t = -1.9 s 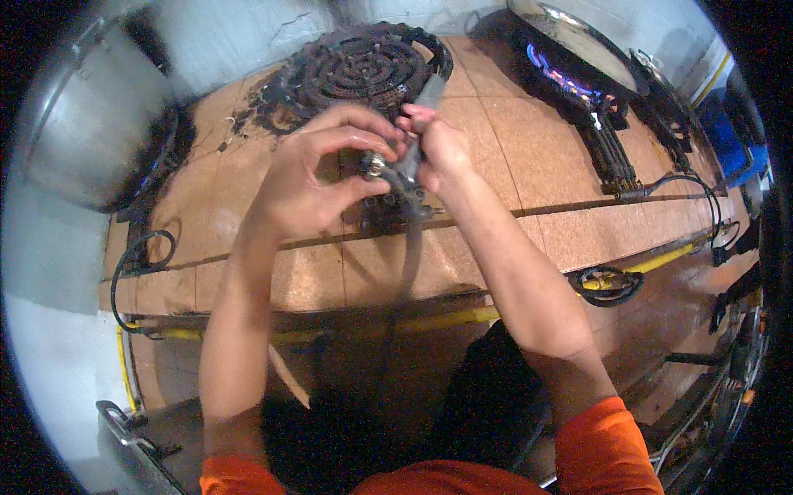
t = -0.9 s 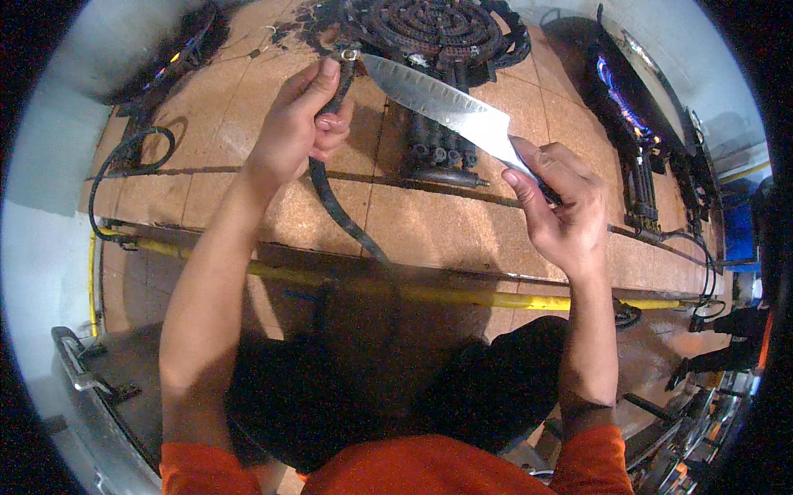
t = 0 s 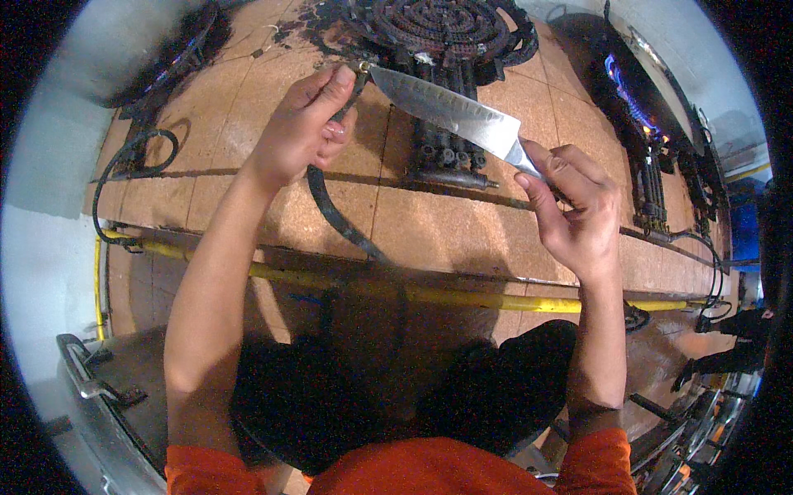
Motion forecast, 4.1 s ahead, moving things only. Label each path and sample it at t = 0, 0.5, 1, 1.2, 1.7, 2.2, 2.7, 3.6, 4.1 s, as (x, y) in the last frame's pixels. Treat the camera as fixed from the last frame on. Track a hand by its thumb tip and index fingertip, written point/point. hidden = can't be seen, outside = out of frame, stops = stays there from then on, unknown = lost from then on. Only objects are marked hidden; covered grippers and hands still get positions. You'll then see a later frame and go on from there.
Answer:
steel kitchen knife: (477, 126) (476, 126) (475, 126) (475, 127) (469, 127) (422, 158) (439, 145) stops
left hand: (350, 66)/(350, 107) (353, 71)/(343, 108) (347, 72)/(348, 106) (349, 71)/(351, 105) (349, 74)/(352, 103) (347, 61)/(375, 77) (348, 59)/(350, 97) (346, 62)/(371, 83) (351, 62)/(383, 76)
right hand: (529, 179)/(528, 148) (526, 179)/(523, 148) (526, 179)/(522, 149) (524, 180)/(521, 151) (513, 186)/(511, 157) (442, 233)/(447, 204) (459, 211)/(448, 194) (460, 211)/(451, 203) (459, 212)/(453, 207)

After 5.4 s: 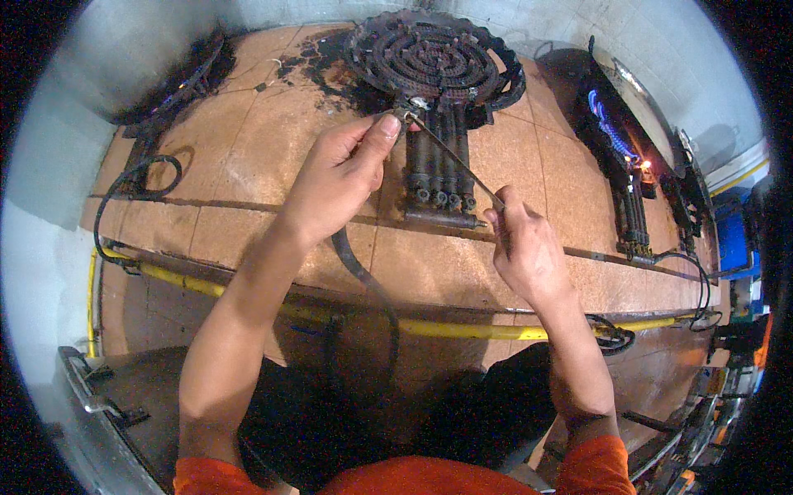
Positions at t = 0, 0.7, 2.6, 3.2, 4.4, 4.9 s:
steel kitchen knife: (468, 171) (538, 162) (598, 175) (552, 209) (543, 244) (590, 263)
black rubber gas hose with metal clamp: (369, 282) (370, 288) (389, 317) (384, 319) (399, 298) (405, 312)
left hand: (399, 122)/(404, 147) (442, 159)/(425, 193) (468, 168)/(461, 171) (459, 147)/(458, 142) (389, 122)/(432, 117) (443, 204)/(467, 157)
right hand: (494, 223)/(501, 200) (590, 167)/(570, 134) (677, 197)/(669, 165) (602, 306)/(592, 232) (570, 298)/(559, 273) (625, 304)/(598, 299)

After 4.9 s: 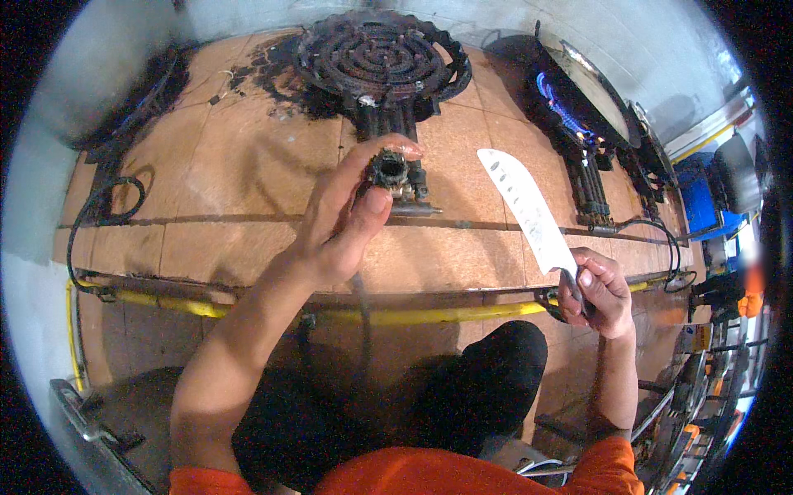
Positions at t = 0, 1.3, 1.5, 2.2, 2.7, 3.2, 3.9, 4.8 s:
steel kitchen knife: (543, 235) (519, 245) (483, 243) (539, 243) (544, 234) (500, 169) (416, 163) (413, 168)
black rubber gas hose with metal clamp: (363, 297) (357, 314) (356, 310) (356, 313) (357, 317) (344, 288) (360, 277) (367, 277)
left hand: (384, 192)/(407, 148) (412, 197)/(402, 151) (401, 179)/(392, 139) (401, 187)/(395, 152) (420, 191)/(406, 150) (305, 130)/(337, 138) (301, 128)/(318, 132) (315, 140)/(342, 131)
right hand: (583, 269)/(556, 268) (580, 333)/(576, 270) (531, 343)/(540, 274) (601, 307)/(593, 254) (621, 307)/(609, 246) (548, 255)/(535, 210) (420, 203)/(418, 203) (418, 211)/(421, 212)

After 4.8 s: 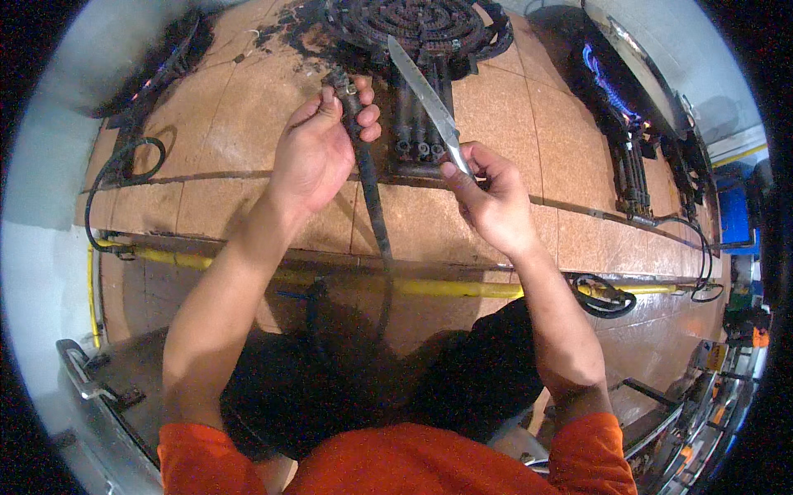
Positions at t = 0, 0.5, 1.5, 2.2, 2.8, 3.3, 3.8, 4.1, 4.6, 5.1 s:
steel kitchen knife: (444, 126) (508, 162) (522, 200) stops
black rubber gas hose with metal clamp: (382, 241) (384, 251) (423, 267) (462, 285) (452, 288) (449, 294) (451, 290) (435, 277) (431, 279) (437, 287)
left hand: (329, 89)/(361, 80) (341, 96)/(369, 87) (462, 110)/(479, 112) (429, 151)/(410, 165) (362, 153)/(347, 153) (380, 159)/(364, 154) (386, 146)/(371, 142) (366, 137)/(358, 143) (366, 138)/(350, 165) (366, 141)/(354, 164)
right hand: (445, 172)/(449, 174) (517, 192)/(522, 189) (471, 175)/(456, 178) (514, 180)/(506, 175) (475, 181)/(472, 193) (468, 187)/(461, 199) (466, 188)/(465, 198) (461, 168)/(466, 191) (451, 177)/(463, 206) (459, 172)/(469, 182)

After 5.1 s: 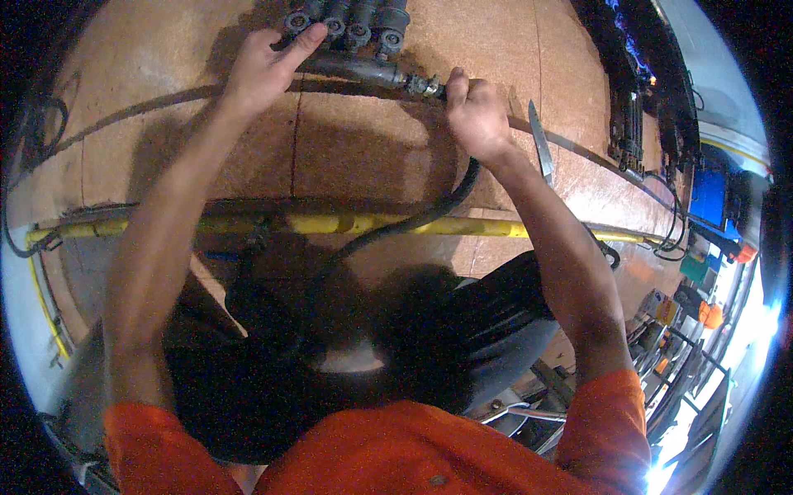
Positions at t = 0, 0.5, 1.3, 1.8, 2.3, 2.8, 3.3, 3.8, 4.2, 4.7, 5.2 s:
black rubber gas hose with metal clamp: (409, 224) (407, 221) (404, 225) (409, 222) (407, 215) (425, 213) (428, 221) (426, 220) (421, 223) (416, 225) (411, 223)
left hand: (323, 31)/(303, 64) (315, 32)/(303, 52) (307, 33)/(300, 44) (316, 25)/(292, 59) (317, 32)/(291, 64) (380, 45)/(327, 65) (373, 45)/(321, 68) (376, 46)/(323, 68) (375, 41)/(315, 64) (367, 47)/(300, 55) (328, 71)/(311, 65)
right hand: (450, 81)/(458, 95) (437, 77)/(443, 96) (427, 88)/(423, 112) (455, 94)/(435, 108) (448, 88)/(450, 115) (480, 91)/(486, 111) (474, 102)/(478, 103) (477, 103)/(469, 110) (485, 87)/(489, 92) (481, 126)/(474, 142) (478, 110)/(487, 109)

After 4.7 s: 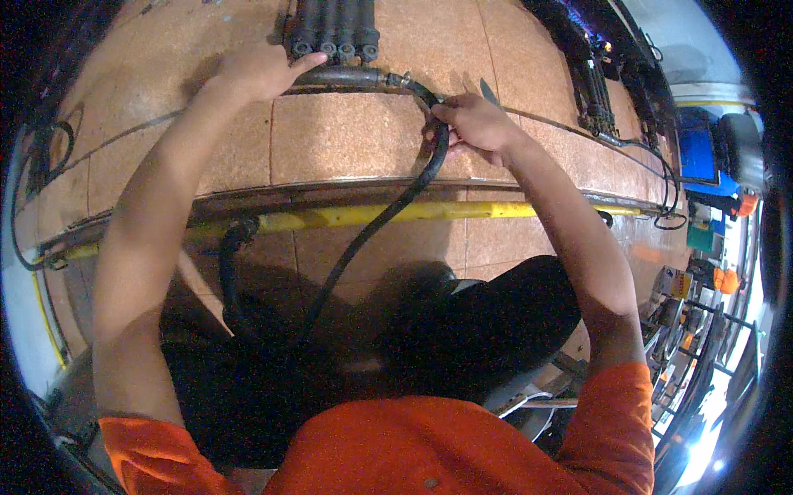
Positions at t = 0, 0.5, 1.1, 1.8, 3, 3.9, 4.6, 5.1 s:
left hand: (322, 57)/(270, 75) (294, 83)/(280, 82) (338, 78)/(337, 49) (385, 85)/(385, 69) (387, 87)/(390, 70) (381, 85)/(385, 71) (367, 87)/(368, 76) (374, 89)/(373, 73)
right hand: (434, 106)/(432, 123) (431, 96)/(441, 95) (430, 102)/(438, 98) (432, 107)/(443, 99) (434, 112)/(440, 98) (429, 108)/(437, 97) (423, 102)/(423, 90) (425, 104)/(429, 91)

